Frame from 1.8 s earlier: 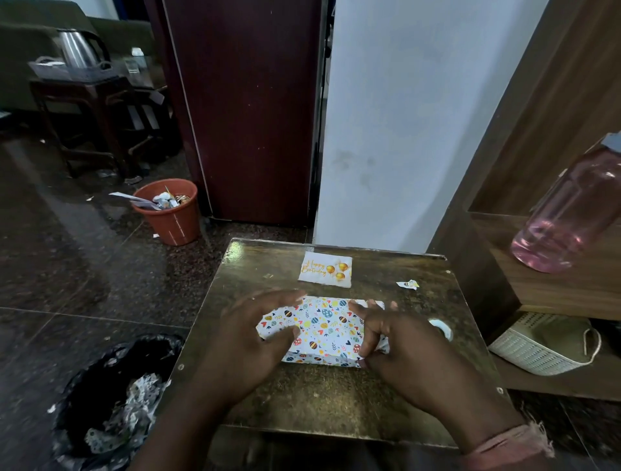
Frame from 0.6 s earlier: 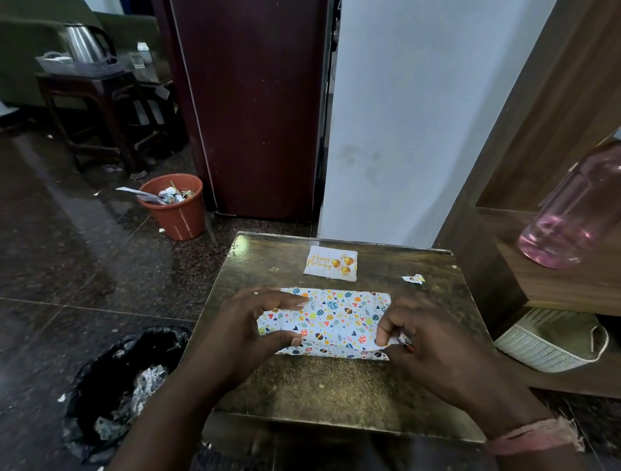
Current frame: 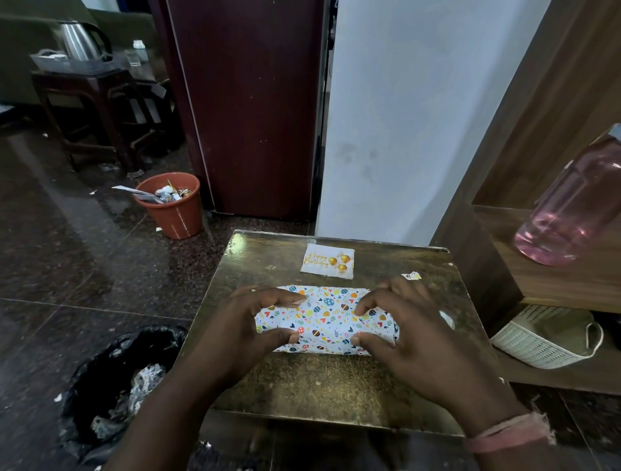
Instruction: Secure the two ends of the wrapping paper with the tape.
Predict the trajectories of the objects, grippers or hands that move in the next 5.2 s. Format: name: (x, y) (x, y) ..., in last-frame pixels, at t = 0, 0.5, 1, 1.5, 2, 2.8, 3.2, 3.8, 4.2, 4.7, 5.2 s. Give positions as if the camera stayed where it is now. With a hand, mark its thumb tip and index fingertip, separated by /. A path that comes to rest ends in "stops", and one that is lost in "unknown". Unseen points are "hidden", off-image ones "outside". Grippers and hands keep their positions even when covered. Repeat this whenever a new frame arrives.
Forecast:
left hand: (297, 338)/(299, 299) (299, 322)/(291, 271) (309, 329)/(315, 293) (307, 333)/(317, 305) (328, 338)/(335, 312) (323, 333)/(337, 306) (325, 334)/(337, 274) (312, 335)/(336, 291) (316, 333)/(338, 290) (311, 335)/(337, 292) (307, 334)/(337, 293)
right hand: (354, 341)/(359, 319) (358, 332)/(383, 285) (368, 337)/(369, 295) (350, 331)/(336, 293) (353, 336)/(337, 305) (341, 312)/(338, 306) (346, 314)/(345, 319) (346, 349)/(352, 348) (340, 345)/(345, 343) (341, 349)/(347, 340) (332, 341)/(331, 335)

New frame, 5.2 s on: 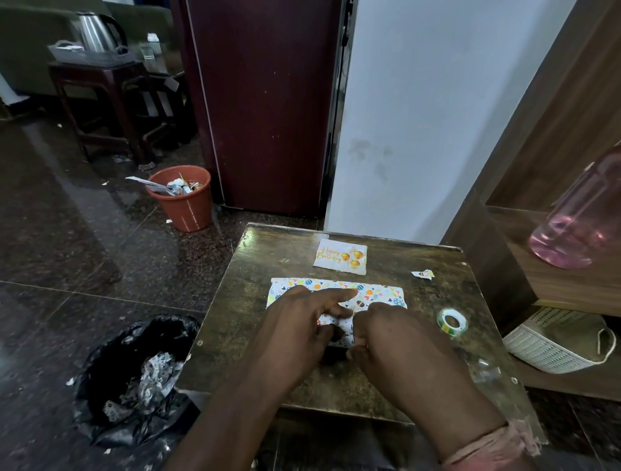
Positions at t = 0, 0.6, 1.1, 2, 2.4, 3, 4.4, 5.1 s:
gift in patterned wrapping paper: (337, 313) (335, 314) (335, 313) (335, 310) (341, 306) (346, 295) (359, 306) (349, 303)
small roll of clear tape: (451, 322) (451, 322) (451, 322) hidden hidden hidden (443, 296) (349, 293)
left hand: (321, 326)/(353, 287) (318, 327)/(354, 288) (315, 326)/(353, 289) (337, 324)/(351, 292) (295, 275)/(288, 260) (325, 317)/(306, 248) (343, 333)/(331, 289) (364, 316)/(354, 268)
right hand: (348, 333)/(346, 327) (356, 316)/(350, 316) (359, 358)/(362, 345) (383, 316)/(384, 318) (398, 285)/(400, 294) (399, 288)/(410, 261) (429, 297)/(430, 281) (349, 304)/(353, 267)

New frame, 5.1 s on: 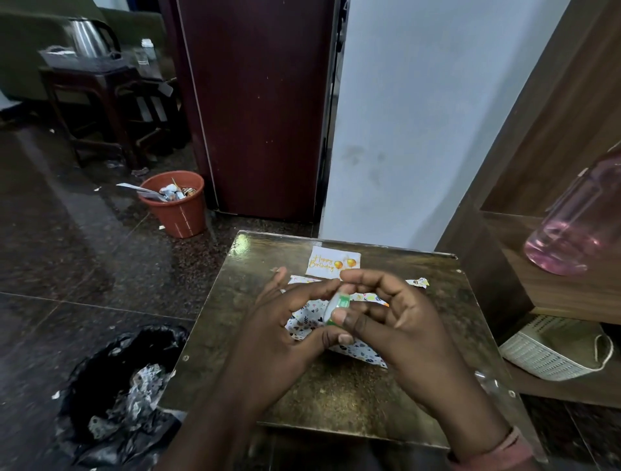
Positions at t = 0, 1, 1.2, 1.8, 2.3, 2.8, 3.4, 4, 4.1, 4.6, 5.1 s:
gift in patterned wrapping paper: (335, 322) (361, 331) stops
small roll of clear tape: (338, 308) (311, 306) (287, 298) (291, 301) (303, 310) (312, 318) (298, 309) (303, 312) (300, 310) (298, 307) (308, 303)
orange-handled scissors: (438, 371) (438, 371) (438, 371) (438, 371) (438, 371) (438, 371) (438, 371) (434, 383) (434, 382) (439, 354) (406, 296)
left hand: (354, 332)/(344, 281) (335, 317)/(325, 296) (314, 305)/(291, 288) (323, 294)/(298, 287) (344, 306)/(339, 284) (346, 325)/(352, 295) (330, 307)/(335, 284) (334, 313)/(339, 290) (332, 311)/(337, 288) (336, 300)/(336, 282) (321, 289)/(338, 281)
right hand: (338, 319)/(343, 279) (347, 300)/(335, 292) (344, 297)/(336, 291) (348, 289)/(343, 281) (356, 287)/(352, 277) (354, 291)/(354, 279) (420, 314)/(428, 341) (412, 353)/(429, 354) (433, 352)/(438, 358) (438, 353)/(451, 360) (389, 316)/(385, 331)

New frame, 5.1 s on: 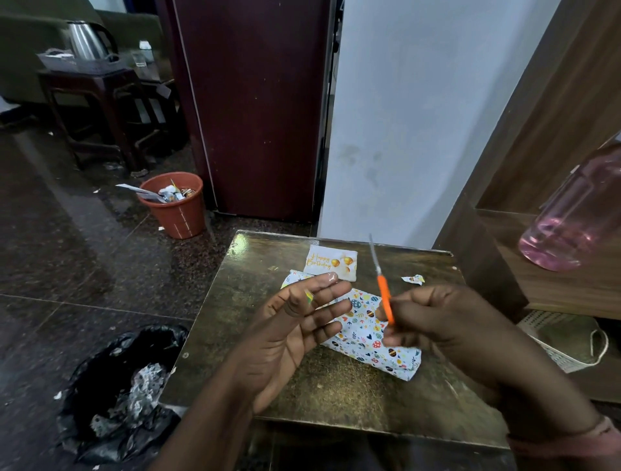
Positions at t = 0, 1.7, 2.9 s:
orange-handled scissors: (382, 283) (342, 335) (444, 321)
left hand: (316, 285)/(334, 278) (323, 331)/(351, 295) (316, 293)/(337, 275)
right hand: (383, 311)/(379, 326) (338, 385)/(338, 380) (437, 330)/(449, 346)

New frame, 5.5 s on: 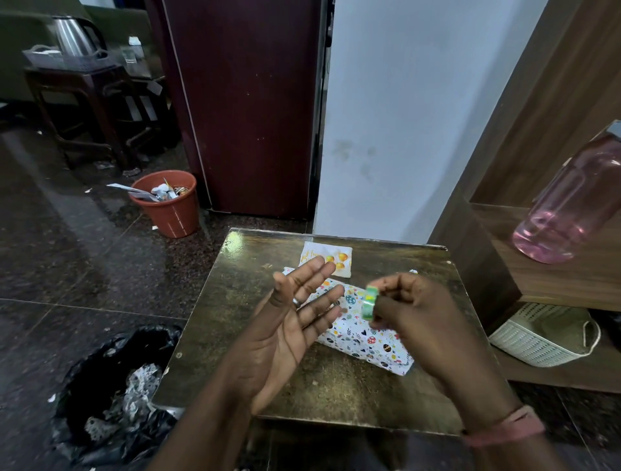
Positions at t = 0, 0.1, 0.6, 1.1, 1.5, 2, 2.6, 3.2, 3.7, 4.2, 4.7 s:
gift in patterned wrapping paper: (345, 320) (345, 320) (345, 320) (345, 320) (345, 320) (345, 320) (327, 325) (328, 329) (327, 326) (328, 305) (331, 317)
small roll of clear tape: (370, 303) (396, 312) (428, 365) (421, 368) stops
small strip of clear tape: (318, 259) (312, 258) (313, 266) (314, 266) (311, 266) (258, 257) (267, 268) (269, 272) (269, 275) (271, 262) (278, 263)
left hand: (293, 274)/(323, 261) (294, 264)/(315, 260) (295, 279)/(319, 267) (296, 282)/(318, 269) (294, 282)/(317, 267) (252, 274)/(256, 259) (297, 292)/(273, 266) (280, 306)/(277, 271) (282, 285)/(278, 274) (284, 305)/(279, 267) (293, 285)/(285, 262)
right hand: (373, 303)/(367, 295) (401, 313)/(397, 309) (424, 358)/(438, 354) (423, 358)/(430, 357) (429, 355)/(430, 354) (415, 294)/(425, 322) (371, 319)/(365, 292) (369, 317)/(367, 292) (372, 311)/(372, 281) (388, 318)/(376, 289) (377, 284)/(394, 296)

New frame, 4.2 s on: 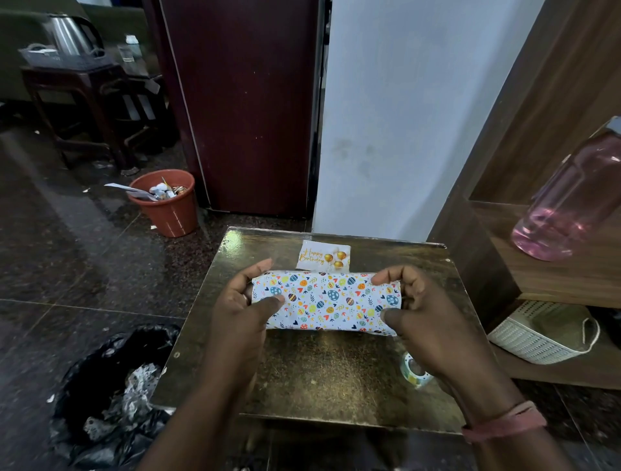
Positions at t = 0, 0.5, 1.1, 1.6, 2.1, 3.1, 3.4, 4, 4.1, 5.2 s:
gift in patterned wrapping paper: (326, 303) (327, 316) (324, 304) (324, 299) (332, 293) (326, 295) (325, 289) (329, 298) (328, 297) (333, 283)
small strip of clear tape: (269, 260) (276, 262) (268, 260) (255, 249) (264, 231) (252, 240) (252, 258) (259, 249) (258, 252) (228, 256)
left hand: (282, 304)/(277, 266) (291, 283)/(283, 261) (276, 274)/(279, 261) (289, 286)/(263, 250) (301, 292)/(267, 238) (293, 292)/(261, 245) (280, 281)/(261, 258) (288, 293)/(265, 254) (285, 293)/(265, 256) (274, 273)/(231, 251)
right hand: (387, 316)/(375, 287) (376, 282)/(392, 294) (375, 306)/(385, 292) (373, 279)/(390, 278) (377, 295)/(378, 283) (374, 285)/(369, 283) (369, 288)/(370, 292) (374, 292)/(374, 276) (376, 290)/(374, 280) (380, 272)/(382, 273)

